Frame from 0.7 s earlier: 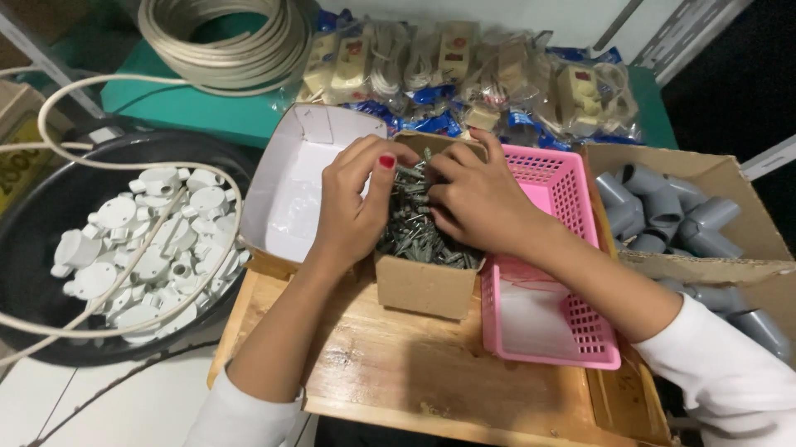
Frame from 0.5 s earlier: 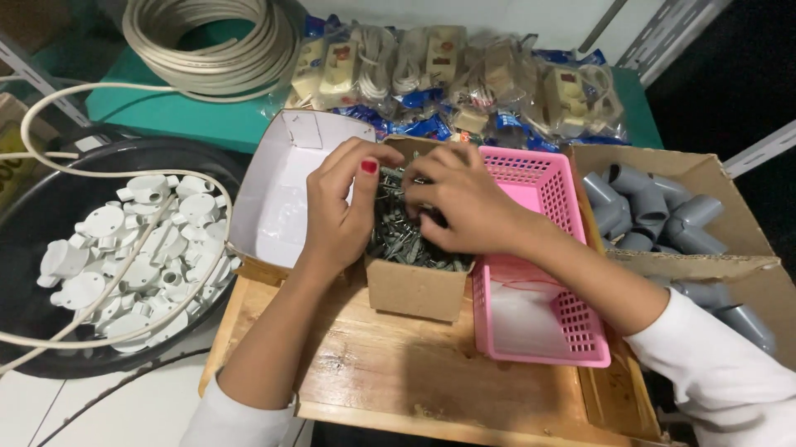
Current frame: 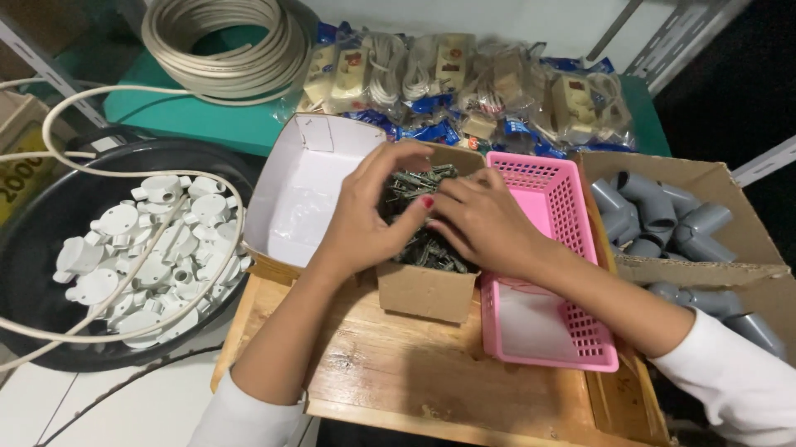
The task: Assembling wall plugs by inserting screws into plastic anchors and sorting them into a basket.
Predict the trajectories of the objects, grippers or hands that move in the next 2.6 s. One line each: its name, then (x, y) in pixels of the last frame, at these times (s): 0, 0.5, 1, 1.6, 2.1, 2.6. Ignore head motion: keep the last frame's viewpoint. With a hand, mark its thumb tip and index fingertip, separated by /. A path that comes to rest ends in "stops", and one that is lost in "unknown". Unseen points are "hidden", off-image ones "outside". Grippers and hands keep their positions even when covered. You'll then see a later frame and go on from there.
left hand: (431, 197)/(432, 150) (437, 194)/(448, 179) (428, 186)/(438, 182) (431, 188)/(431, 180) (430, 184)/(419, 208) (426, 186)/(416, 199)
right hand: (435, 225)/(434, 215) (454, 197)/(458, 207) (453, 192)/(450, 202) (454, 194)/(451, 197) (452, 201)/(446, 207) (451, 198)/(448, 197)

